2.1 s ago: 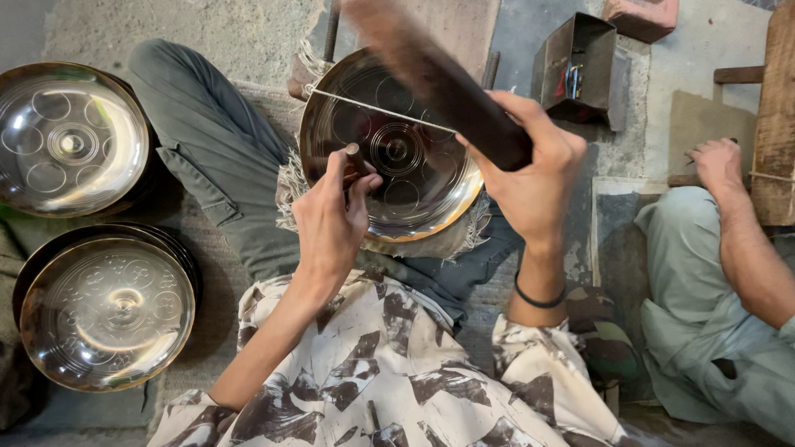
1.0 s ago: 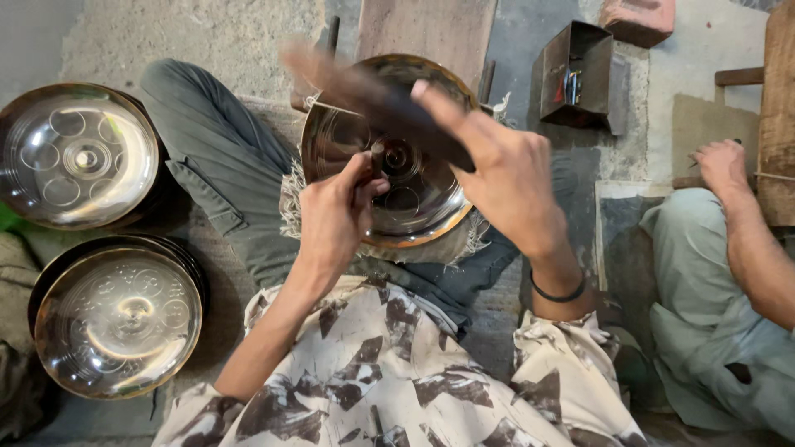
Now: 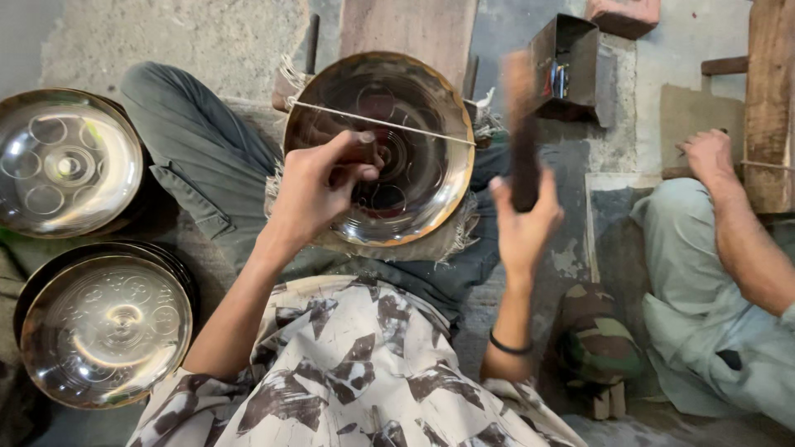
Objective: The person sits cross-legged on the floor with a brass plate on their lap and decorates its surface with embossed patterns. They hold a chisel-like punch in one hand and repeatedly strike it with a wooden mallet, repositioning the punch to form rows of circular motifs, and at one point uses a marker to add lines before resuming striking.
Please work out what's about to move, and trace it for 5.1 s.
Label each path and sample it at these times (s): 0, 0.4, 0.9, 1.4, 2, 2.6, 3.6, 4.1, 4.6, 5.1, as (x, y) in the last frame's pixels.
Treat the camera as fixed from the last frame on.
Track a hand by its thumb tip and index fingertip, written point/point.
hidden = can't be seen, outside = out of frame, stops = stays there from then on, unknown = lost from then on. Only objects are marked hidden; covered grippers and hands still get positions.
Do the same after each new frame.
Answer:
dark wooden mallet stick: (522, 130) (530, 136) (516, 133) (518, 133) (576, 130) (472, 145) (519, 115) (483, 113) (434, 112) (384, 114)
small metal punch: (365, 149) (354, 155) (359, 155) (361, 145) (398, 143) (409, 161) (407, 157) (406, 156) (386, 140) (356, 146)
left hand: (360, 170)/(366, 145) (359, 161)/(358, 146) (358, 165)/(361, 143) (372, 159)/(369, 141) (390, 171)/(410, 142) (384, 176)/(418, 154) (371, 175)/(398, 155) (370, 177)/(397, 155) (382, 161)/(380, 144) (354, 167)/(358, 139)
right hand: (495, 179)/(523, 166) (503, 165)/(530, 157) (499, 157)/(526, 143) (499, 161)/(535, 143) (505, 182)/(535, 167) (456, 197)/(503, 161) (472, 184)/(529, 142) (460, 177)/(492, 130) (455, 143)/(462, 78) (431, 133)/(417, 71)

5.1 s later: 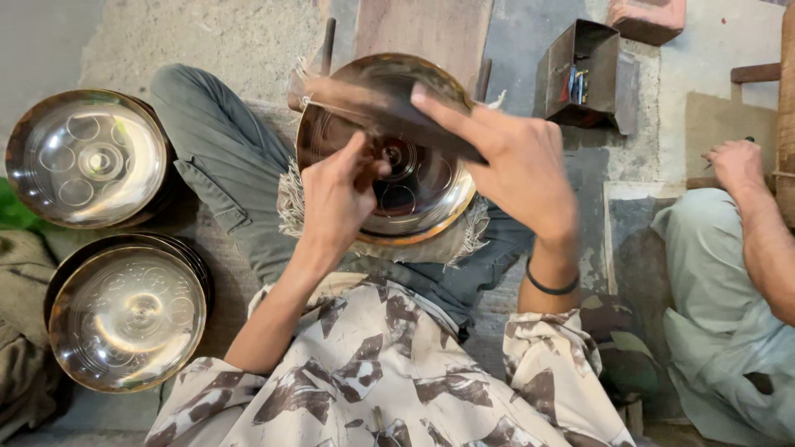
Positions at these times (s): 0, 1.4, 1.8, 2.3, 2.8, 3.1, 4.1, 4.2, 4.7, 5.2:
dark wooden mallet stick: (395, 117) (388, 83) (377, 112) (408, 101) (491, 94) (506, 96) (455, 134) (475, 129) (511, 101) (495, 105)
small metal punch: (369, 149) (363, 139) (364, 146) (391, 140) (406, 147) (410, 149) (406, 142) (408, 146) (414, 145) (269, 99)
left hand: (367, 169)/(371, 142) (374, 160)/(363, 137) (368, 164)/(370, 143) (381, 165)/(392, 143) (387, 172)/(402, 147) (380, 180)/(405, 150) (399, 173)/(409, 143) (405, 173)/(412, 148) (395, 172)/(414, 142) (283, 117)/(283, 90)
right hand: (442, 137)/(428, 75) (446, 116)/(441, 70) (436, 125)/(405, 72) (452, 138)/(445, 76) (475, 143)/(499, 106) (472, 148)/(506, 102) (468, 184)/(494, 142) (472, 184)/(503, 145) (495, 163)/(533, 130) (478, 165)/(505, 143)

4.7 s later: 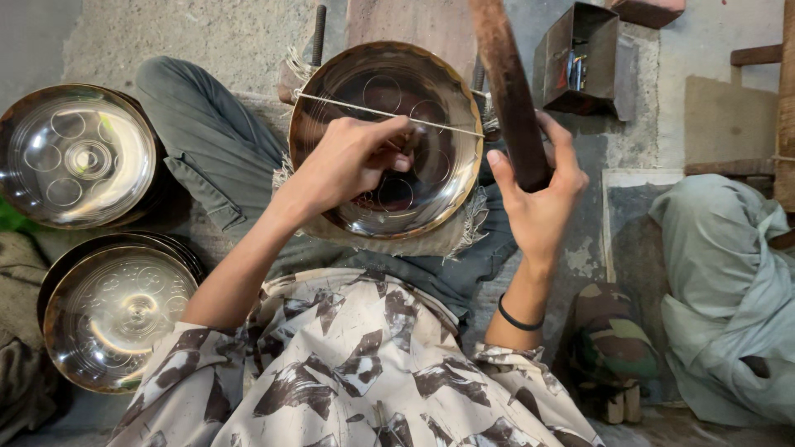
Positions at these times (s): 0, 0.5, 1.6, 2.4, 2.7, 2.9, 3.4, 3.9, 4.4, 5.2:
dark wooden mallet stick: (509, 89) (492, 94) (536, 110) (506, 179) (518, 182) (506, 176) (442, 112) (397, 132) (413, 89) (436, 154)
small metal punch: (410, 137) (260, 92) (374, 135) (430, 192) (430, 193) (426, 185) (404, 156) (365, 162) (366, 157) (396, 172)
left hand: (391, 165)/(410, 133) (275, 110)/(274, 82) (383, 168)/(389, 140) (390, 197)/(421, 186) (393, 198)/(425, 184) (394, 197)/(425, 179) (380, 185)/(402, 154) (374, 178)/(371, 164) (371, 175)/(363, 166) (379, 186)/(401, 161)
right hand: (494, 153)/(531, 119) (476, 156)/(503, 132) (495, 172)/(531, 153) (505, 207)/(532, 174) (495, 211)/(528, 171) (490, 207)/(511, 161) (486, 155)/(472, 98) (475, 141)/(426, 93) (489, 111)/(459, 61) (494, 194)/(484, 123)

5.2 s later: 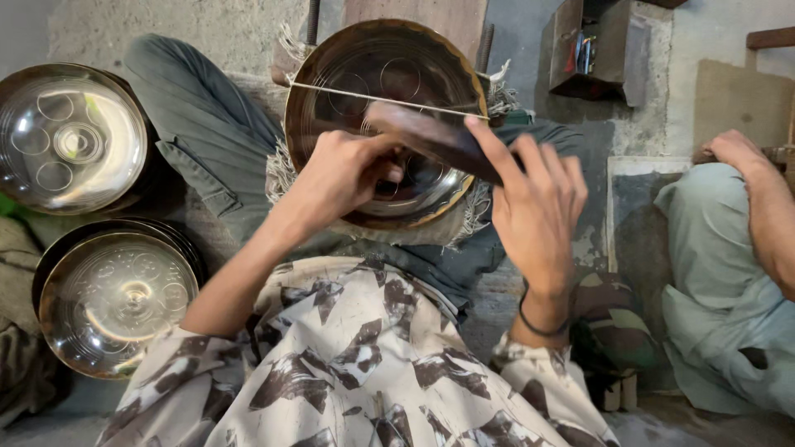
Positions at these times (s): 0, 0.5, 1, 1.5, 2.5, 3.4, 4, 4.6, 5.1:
dark wooden mallet stick: (437, 140) (496, 197) (503, 199) (450, 186) (461, 152) (413, 40) (345, 111) (487, 95) (473, 105)
small metal punch: (396, 159) (428, 189) (428, 195) (420, 193) (409, 159) (360, 143) (336, 159) (389, 145) (394, 143)
left hand: (379, 173)/(402, 147) (396, 193)/(435, 180) (400, 195)/(442, 184) (392, 192)/(429, 185) (385, 176)/(410, 153) (364, 162)/(359, 151) (364, 170)/(344, 165) (384, 166)/(392, 138) (362, 174)/(386, 150)
right hand: (497, 182)/(488, 109) (472, 221)/(513, 190) (476, 222)/(535, 198) (466, 219)/(502, 188) (483, 199)/(493, 135) (468, 106)/(431, 52) (440, 96)/(364, 73) (469, 163)/(514, 101) (471, 160)/(516, 104)

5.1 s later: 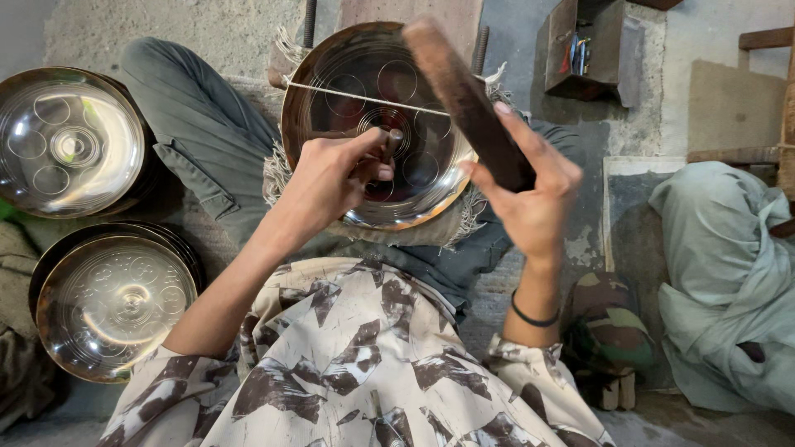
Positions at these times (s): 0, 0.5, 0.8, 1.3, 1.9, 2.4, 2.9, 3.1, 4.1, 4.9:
dark wooden mallet stick: (470, 106) (454, 83) (419, 127) (439, 164) (447, 189) (574, 107) (461, 53) (349, 61) (445, 97) (515, 185)
small metal punch: (391, 144) (394, 147) (394, 152) (401, 168) (412, 185) (361, 136) (354, 146) (354, 147) (412, 147) (432, 187)
left hand: (360, 175)/(383, 151) (384, 168)/(385, 154) (368, 180)/(389, 158) (377, 187)/(406, 164) (369, 189)/(414, 174) (372, 157)/(363, 131) (372, 160)/(359, 146) (370, 161)/(355, 141) (398, 169)/(407, 147) (398, 191)/(437, 176)
right hand: (468, 161)/(512, 105) (460, 143)/(452, 84) (467, 176)/(444, 115) (473, 197)/(498, 153) (458, 233)/(480, 189) (512, 171)/(546, 139) (441, 101)/(476, 42) (423, 100)/(394, 43) (473, 157)/(465, 93) (475, 214)/(521, 180)

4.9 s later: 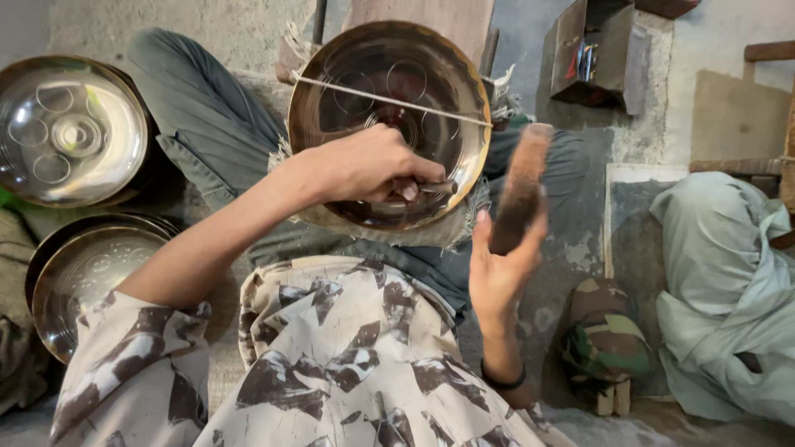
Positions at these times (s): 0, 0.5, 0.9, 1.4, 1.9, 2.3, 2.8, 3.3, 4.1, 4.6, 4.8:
dark wooden mallet stick: (519, 189) (465, 189) (461, 200) (503, 202) (506, 200) (468, 137) (447, 78) (398, 119) (382, 106) (376, 117) (388, 122)
small metal punch: (435, 187) (431, 196) (428, 193) (435, 191) (432, 182) (421, 155) (400, 135) (384, 149) (365, 146) (366, 151) (366, 154)
left hand: (401, 190)/(441, 176) (402, 201)/(442, 189) (395, 192)/(439, 185) (391, 186)/(443, 185) (394, 178)/(437, 171) (391, 172)/(418, 150) (374, 167)/(395, 142) (379, 163)/(388, 136) (371, 166)/(361, 137) (364, 172)/(365, 143) (371, 167)/(370, 144)
right hand: (478, 216)/(525, 184) (461, 225)/(503, 190) (457, 228)/(490, 191) (471, 226)/(523, 199) (465, 220)/(504, 186) (475, 186)/(501, 126) (462, 139)/(464, 72) (447, 159)/(425, 91) (431, 118)/(407, 55) (445, 133)/(389, 78) (458, 141)/(393, 73)

